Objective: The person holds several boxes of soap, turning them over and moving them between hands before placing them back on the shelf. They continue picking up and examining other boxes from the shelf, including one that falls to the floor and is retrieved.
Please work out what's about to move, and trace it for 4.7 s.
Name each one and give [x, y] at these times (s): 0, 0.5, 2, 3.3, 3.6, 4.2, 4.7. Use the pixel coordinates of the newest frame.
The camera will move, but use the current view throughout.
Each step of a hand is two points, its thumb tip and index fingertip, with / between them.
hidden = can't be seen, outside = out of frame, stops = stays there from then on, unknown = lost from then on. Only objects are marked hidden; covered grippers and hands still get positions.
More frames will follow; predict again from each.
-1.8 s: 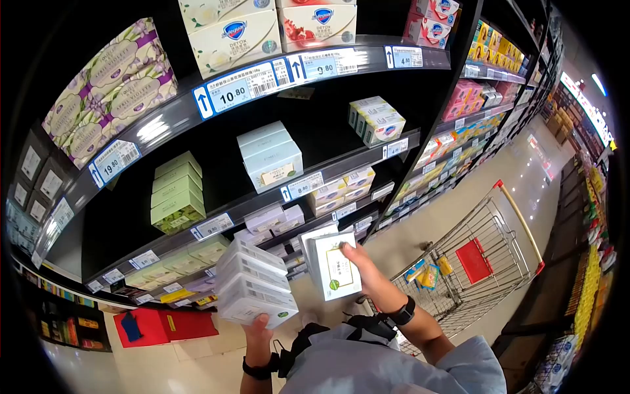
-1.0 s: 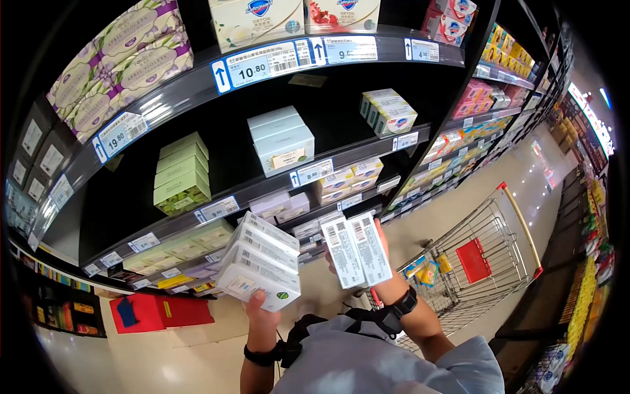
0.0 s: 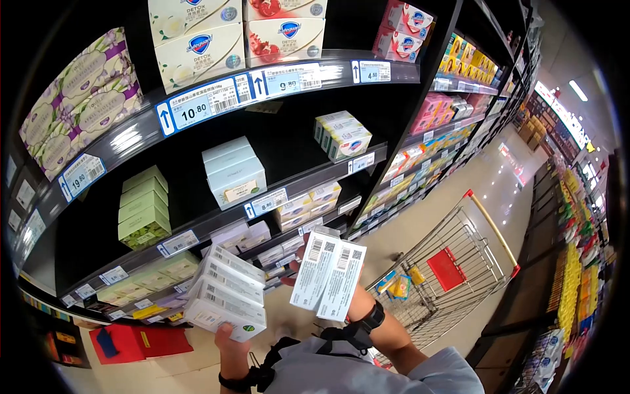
pair of pale blue soap boxes: [328, 275] [329, 275] [291, 287] [264, 309] [294, 304] [320, 266] [288, 142]
white soap box with green seal: [224, 318] [228, 317] [201, 341] [197, 348] [217, 337] [221, 318] [214, 323]
white soap box with green seal: [227, 295] [232, 294] [195, 322] [195, 327] [220, 315] [230, 299] [219, 302]
white soap box with green seal: [232, 278] [235, 277] [192, 307] [195, 311] [223, 299] [239, 284] [225, 283]
white soap box with green seal: [236, 262] [239, 261] [192, 294] [197, 296] [228, 284] [247, 268] [232, 267]
left hand: [224, 325]/[218, 291] [228, 325]/[222, 290] [207, 351]/[198, 324] [199, 358]/[192, 325] [218, 349]/[212, 314] [214, 326]/[217, 290] [207, 332]/[205, 294]
right hand: [335, 246]/[306, 240] [328, 237]/[307, 242] [280, 255]/[256, 282] [265, 272]/[245, 288] [297, 269]/[280, 283] [335, 232]/[313, 237] [282, 155]/[274, 113]

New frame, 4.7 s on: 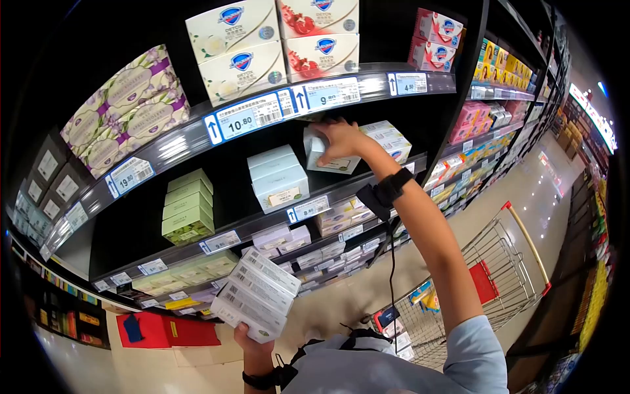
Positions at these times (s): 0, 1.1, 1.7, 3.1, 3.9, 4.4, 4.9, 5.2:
pair of pale blue soap boxes: [330, 151] [315, 166] [328, 167] stops
white soap box with green seal: [247, 317] [241, 304] [264, 311] [256, 168] [277, 168] stops
white soap box with green seal: [255, 298] [246, 287] [274, 293] [238, 162] [271, 150] [272, 150] stops
white soap box with green seal: [263, 282] [259, 270] [283, 276] [379, 254] [376, 254] [371, 253] [368, 254] [365, 256]
white soap box with green seal: [271, 267] [269, 254] [288, 256] [353, 256] [352, 256] [347, 257] stops
left hand: [239, 325]/[242, 290] [233, 314]/[237, 278] [257, 318]/[264, 284] [258, 160]/[231, 142] [268, 178]/[256, 160] [264, 181]/[258, 165] [260, 174]/[238, 143] [273, 168]/[278, 130]
right hand: [324, 164]/[316, 123] [311, 188]/[309, 136] [277, 290]/[280, 230] [390, 243]/[364, 239] [385, 241]/[361, 240] [378, 244]/[357, 240] [376, 244]/[354, 241] [373, 244]/[352, 242]

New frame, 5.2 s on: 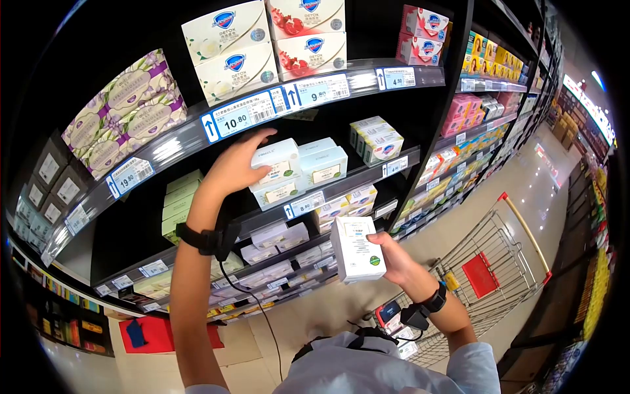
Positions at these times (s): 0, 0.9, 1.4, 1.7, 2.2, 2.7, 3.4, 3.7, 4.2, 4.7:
white soap box with green seal: [275, 166] [265, 164] [270, 155] [272, 156] [285, 163] [270, 145] [257, 153] stops
left hand: [268, 164]/[272, 128] [263, 160]/[256, 144] [270, 156]/[258, 143] [276, 162]/[255, 146] [280, 188]/[278, 137] [287, 128]/[257, 117] [257, 160]/[233, 134] [252, 150]/[240, 125] [241, 143]/[234, 129] [244, 154]/[239, 141]

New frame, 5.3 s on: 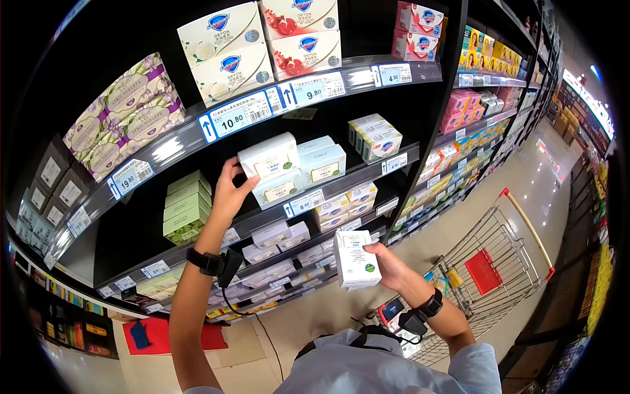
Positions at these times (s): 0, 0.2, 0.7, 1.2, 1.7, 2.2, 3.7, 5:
white soap box with green seal: [271, 161] [269, 162] [250, 139] [251, 154] [246, 158] [246, 157] [269, 160] [268, 166]
white soap box with green seal: [359, 258] [360, 258] [365, 257] [363, 259] [364, 258] [362, 258] [363, 263] [341, 262]
white soap box with green seal: [339, 261] [340, 261] [346, 261] [344, 263] [347, 263] [344, 263] [346, 268] [309, 257]
left hand: [256, 176]/[246, 161] [256, 177]/[245, 158] [232, 149]/[226, 132] [237, 137]/[233, 127] [240, 144]/[234, 131] [236, 143]/[240, 135] [254, 153]/[243, 163] [320, 269]/[309, 250]
right hand: [366, 246]/[346, 247] [366, 246]/[348, 246] [371, 245]/[352, 247] [369, 246]/[349, 248] [371, 246]/[352, 248] [368, 246]/[350, 249] [370, 252]/[352, 253] [341, 256]/[333, 237]

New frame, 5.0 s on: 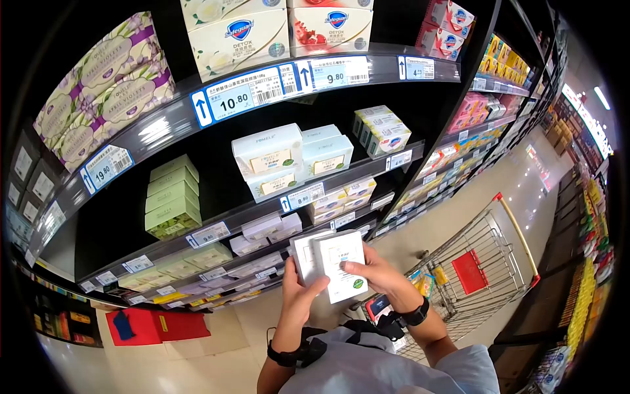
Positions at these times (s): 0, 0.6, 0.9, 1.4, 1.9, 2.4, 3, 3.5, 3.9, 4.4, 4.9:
white soap box with green seal: [345, 266] [363, 255] [357, 258] [359, 265] [358, 271] [353, 285] [347, 297] [351, 278] [341, 249] [346, 247] [357, 244]
white soap box with green seal: [310, 259] [308, 273] [303, 277] [301, 283] [309, 290] [320, 289] [321, 292] [321, 290] [313, 287] [298, 282] [301, 285]
left hand: [322, 273]/[309, 251] [295, 274]/[307, 260] [273, 271]/[299, 257] [274, 275]/[294, 263] [292, 284]/[302, 270] [307, 279]/[316, 269] [309, 277]/[328, 273] [296, 276]/[322, 269] [287, 274]/[311, 264] [271, 274]/[294, 262] [273, 275]/[301, 263]
right hand: [346, 261]/[336, 238] [369, 243]/[337, 250] [363, 243]/[337, 244] [376, 238]/[341, 243] [369, 247]/[347, 249] [351, 278]/[357, 245] [342, 287]/[345, 264] [359, 255]/[345, 251] [359, 250]/[340, 254] [371, 244]/[353, 251] [375, 246]/[355, 247]

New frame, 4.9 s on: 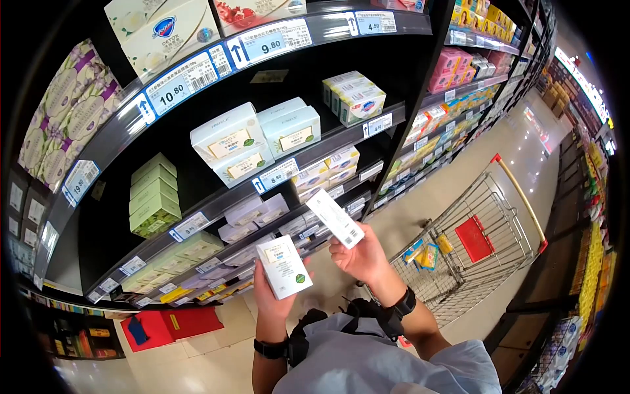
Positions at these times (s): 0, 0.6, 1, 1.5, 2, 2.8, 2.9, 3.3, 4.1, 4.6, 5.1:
white soap box with green seal: [335, 219] [341, 262] [315, 236] [322, 244] [323, 239] [297, 257] [296, 263] [296, 268] [311, 283] [309, 267] [314, 267]
white soap box with green seal: [283, 267] [279, 280] [265, 270] [274, 274] [284, 275] [270, 288] [261, 272] [268, 250] [240, 273] [247, 278] [259, 281]
left hand: [254, 259]/[281, 244] [250, 267]/[288, 250] [234, 263]/[269, 240] [238, 266]/[272, 244] [252, 262]/[285, 243] [247, 264]/[273, 241] [245, 263]/[269, 241] [246, 264]/[265, 242] [222, 277]/[225, 256] [229, 281]/[231, 259] [244, 279]/[244, 262]
right hand: [355, 220]/[333, 222] [339, 260]/[327, 245] [336, 246]/[332, 218] [333, 247]/[327, 219] [318, 255]/[330, 210] [322, 275]/[309, 267] [319, 277]/[308, 269] [307, 287]/[318, 235] [331, 289]/[336, 284] [321, 286]/[334, 254] [329, 266]/[338, 244]

